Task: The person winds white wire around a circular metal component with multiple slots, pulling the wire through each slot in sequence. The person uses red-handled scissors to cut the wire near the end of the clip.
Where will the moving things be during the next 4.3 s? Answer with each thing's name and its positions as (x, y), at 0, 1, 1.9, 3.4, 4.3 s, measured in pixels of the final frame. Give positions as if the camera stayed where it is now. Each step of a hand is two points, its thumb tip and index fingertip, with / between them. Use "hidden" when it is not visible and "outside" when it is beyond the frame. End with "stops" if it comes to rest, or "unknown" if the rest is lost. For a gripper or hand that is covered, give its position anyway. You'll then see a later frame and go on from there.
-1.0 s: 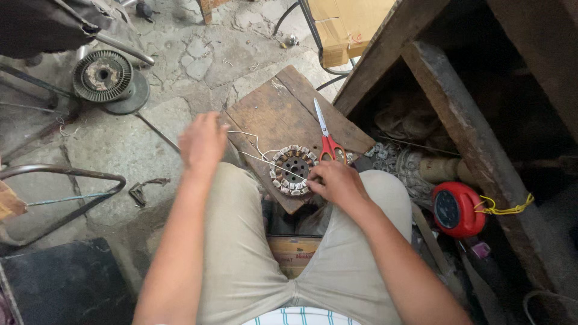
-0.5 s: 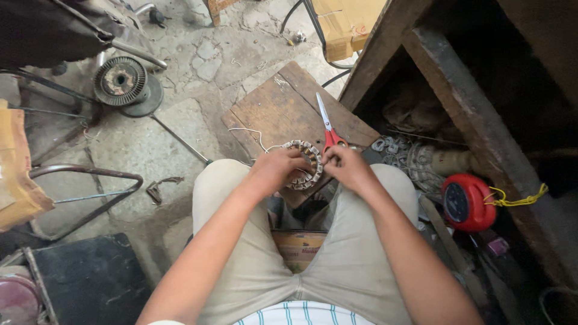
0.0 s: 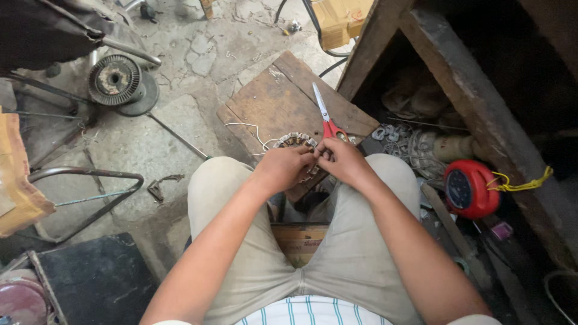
white wire: (266, 145) (267, 146) (266, 149) (253, 142) (324, 127)
left hand: (308, 169)/(310, 163) (310, 168)/(314, 166) (315, 171)/(318, 164) (296, 155)/(296, 152) (306, 159)/(305, 156)
right hand: (321, 160)/(320, 156) (322, 157)/(324, 152) (326, 162)/(328, 156) (304, 172)/(308, 161) (386, 128)/(364, 129)

